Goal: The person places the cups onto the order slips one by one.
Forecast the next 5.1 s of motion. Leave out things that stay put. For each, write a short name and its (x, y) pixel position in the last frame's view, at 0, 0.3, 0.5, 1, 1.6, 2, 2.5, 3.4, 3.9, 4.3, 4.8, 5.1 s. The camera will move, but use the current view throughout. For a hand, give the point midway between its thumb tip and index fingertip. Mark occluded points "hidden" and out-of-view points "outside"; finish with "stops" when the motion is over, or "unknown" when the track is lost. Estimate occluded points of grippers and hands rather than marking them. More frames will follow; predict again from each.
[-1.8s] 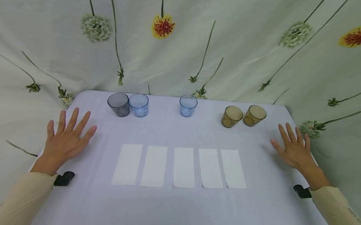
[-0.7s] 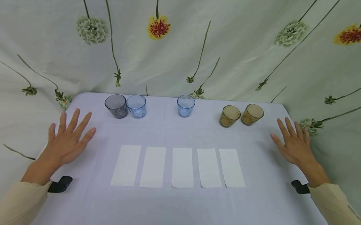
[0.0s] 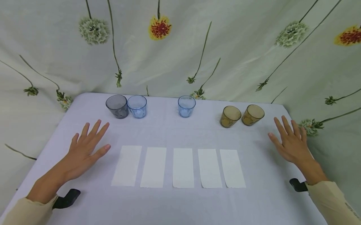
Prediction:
left hand: (103, 136) (113, 147) (116, 152) (117, 156) (119, 162) (121, 164) (120, 164) (120, 165) stops

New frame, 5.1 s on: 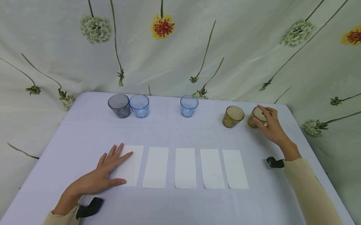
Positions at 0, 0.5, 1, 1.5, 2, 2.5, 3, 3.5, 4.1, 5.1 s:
amber glass cup: (258, 117) (260, 121) (262, 124) (259, 131) (256, 136) (254, 142) (251, 146) (248, 151) (247, 155) (244, 159)
right hand: (249, 112) (251, 115) (251, 119) (247, 128) (244, 134) (241, 139) (237, 145) (234, 150) (233, 154) (232, 158)

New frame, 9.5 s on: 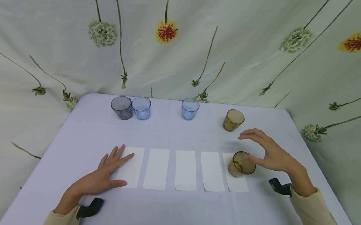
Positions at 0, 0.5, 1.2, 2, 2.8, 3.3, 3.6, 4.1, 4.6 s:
right hand: (234, 148) (235, 137) (234, 123) (230, 117) (227, 118) stops

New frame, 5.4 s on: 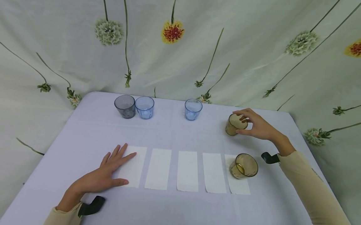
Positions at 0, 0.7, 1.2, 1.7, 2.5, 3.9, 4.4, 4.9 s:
amber glass cup: (236, 124) (232, 127) (230, 131) (229, 136) (225, 147) (220, 163) stops
right hand: (227, 122) (223, 125) (221, 131) (220, 135) (216, 148) (210, 164) stops

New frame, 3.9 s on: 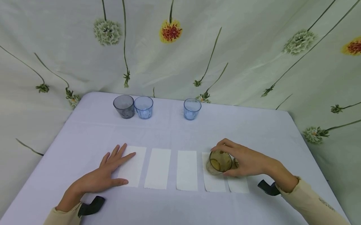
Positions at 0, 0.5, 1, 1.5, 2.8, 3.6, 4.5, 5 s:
left hand: (126, 166) (126, 167) (126, 167) (126, 167) (126, 167) (126, 166) (124, 163) (130, 153)
right hand: (209, 163) (208, 165) (208, 165) (211, 161) (238, 160) (235, 160) unknown

